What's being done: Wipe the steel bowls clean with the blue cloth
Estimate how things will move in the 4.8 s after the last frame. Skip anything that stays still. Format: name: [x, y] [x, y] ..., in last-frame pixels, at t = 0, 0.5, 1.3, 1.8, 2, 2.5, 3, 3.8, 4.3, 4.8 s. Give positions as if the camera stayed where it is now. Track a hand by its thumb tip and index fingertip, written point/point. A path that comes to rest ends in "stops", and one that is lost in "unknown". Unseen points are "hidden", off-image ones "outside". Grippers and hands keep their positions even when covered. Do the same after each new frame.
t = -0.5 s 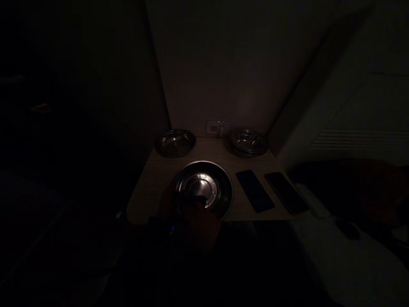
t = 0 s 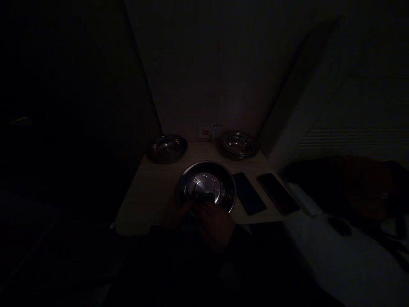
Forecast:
blue cloth: [201, 203] [206, 205] [203, 208] [201, 210] [205, 207] [205, 196] [201, 188] [200, 195] [199, 205] [201, 201]
large steel bowl: [206, 190] [206, 188] [206, 190] [205, 192] [205, 194] [198, 201] stops
right hand: [197, 223]/[191, 209] [243, 192]/[237, 186] [232, 204]/[224, 195] [215, 201]/[209, 195] [219, 199]/[215, 197] [219, 191]/[217, 193] [216, 182]/[211, 182] [215, 182]/[215, 162] [210, 196]/[207, 191] [208, 191]/[212, 178]

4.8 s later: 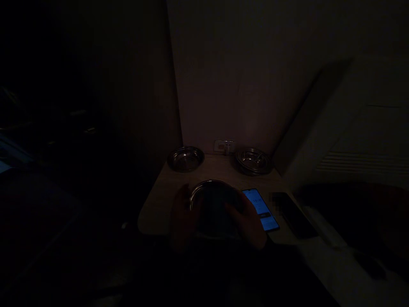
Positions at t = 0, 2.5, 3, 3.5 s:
blue cloth: [216, 211] [204, 196] [198, 209] [196, 213]
left hand: [199, 194]/[192, 188] [191, 204]/[190, 194] unknown
right hand: [224, 201]/[227, 190] [207, 207]/[200, 195] [203, 224]/[191, 211] [203, 228]/[193, 213]

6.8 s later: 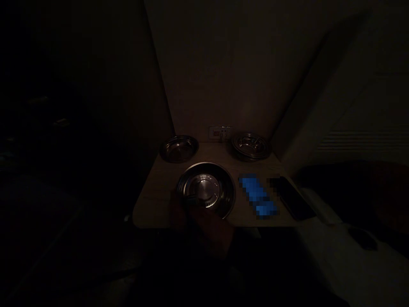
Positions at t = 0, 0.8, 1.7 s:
blue cloth: [190, 209] [203, 208] [195, 208]
left hand: [179, 196]/[178, 192] [183, 195]/[183, 190] [188, 197]/[184, 189]
right hand: [197, 233]/[187, 214] [207, 236]/[196, 218] [198, 236]/[189, 209]

